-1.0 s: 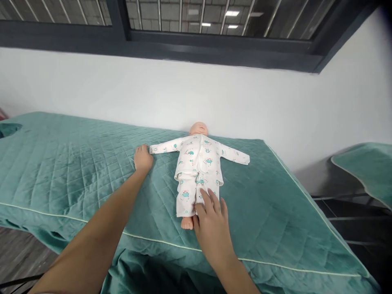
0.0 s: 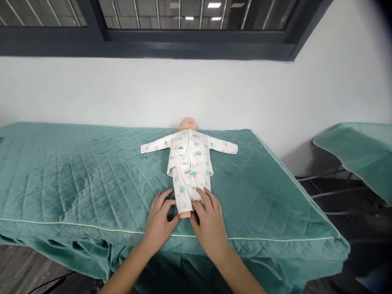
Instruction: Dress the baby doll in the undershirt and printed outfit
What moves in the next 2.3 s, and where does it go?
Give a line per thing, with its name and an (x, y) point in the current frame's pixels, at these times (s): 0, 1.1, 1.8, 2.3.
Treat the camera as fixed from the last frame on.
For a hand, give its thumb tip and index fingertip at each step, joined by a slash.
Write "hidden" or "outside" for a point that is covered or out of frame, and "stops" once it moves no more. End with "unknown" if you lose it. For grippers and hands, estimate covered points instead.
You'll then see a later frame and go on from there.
left hand: (176, 210)/(179, 203) (179, 211)/(180, 208) (171, 210)/(172, 216) (175, 216)/(175, 214)
right hand: (196, 210)/(191, 207) (192, 207)/(185, 210) (211, 212)/(207, 201) (216, 211)/(214, 215)

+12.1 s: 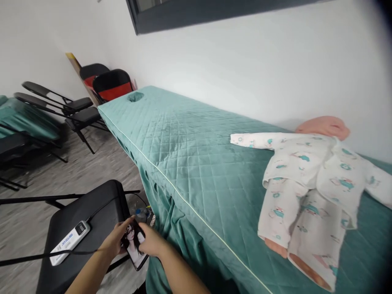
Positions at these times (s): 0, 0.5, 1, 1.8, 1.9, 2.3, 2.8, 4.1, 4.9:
black smartphone: (135, 244) (132, 239) (133, 237) (134, 239) (134, 239) (134, 236) (136, 236) (139, 232) (138, 232)
right hand: (138, 248)/(132, 226) (137, 243)/(137, 217) (138, 240)/(138, 214) (138, 244)/(136, 218) (139, 245)/(135, 218) (141, 244)/(137, 216) (141, 237)/(139, 215) (144, 226)/(142, 212) (145, 223)/(143, 212)

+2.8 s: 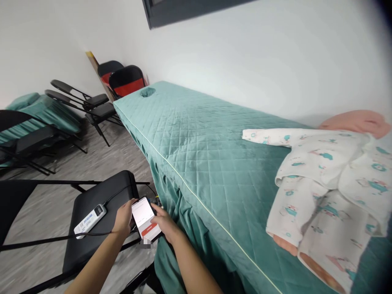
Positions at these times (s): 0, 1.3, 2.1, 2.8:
right hand: (151, 222)/(149, 203) (154, 213)/(153, 200) (155, 210)/(153, 201) (155, 215)/(153, 200)

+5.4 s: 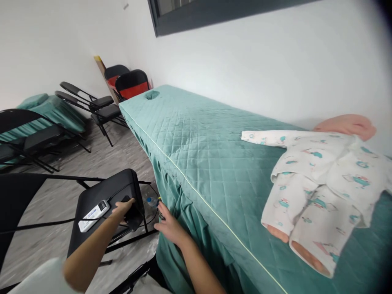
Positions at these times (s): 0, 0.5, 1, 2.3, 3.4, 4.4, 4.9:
white printed baby shirt: (331, 165) (331, 165) (331, 165) (330, 175) (333, 173) stops
right hand: (155, 228)/(159, 202) (212, 284)/(208, 247) unknown

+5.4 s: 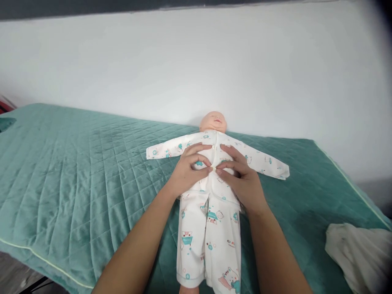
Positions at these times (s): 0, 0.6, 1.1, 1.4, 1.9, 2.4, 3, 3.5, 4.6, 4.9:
white printed baby shirt: (213, 166) (213, 165) (212, 164) (212, 162) (214, 158) (211, 156) (214, 159) (211, 158) (210, 161) (208, 162)
left hand: (211, 168)/(210, 168) (210, 169)/(214, 164) (208, 166)/(211, 166) (208, 167)/(210, 165) (207, 160)/(203, 160) (191, 147)/(186, 151) (159, 150)/(157, 135) (187, 145)/(193, 136) (169, 144)/(174, 137) (169, 144)/(174, 137)
right hand: (217, 169)/(217, 169) (215, 167)/(215, 168) (211, 163)/(216, 166) (212, 163)/(215, 166) (227, 158)/(225, 161) (236, 154)/(238, 157) (264, 156)/(264, 153) (241, 154)/(234, 141) (252, 151)/(244, 142) (191, 140)/(185, 138)

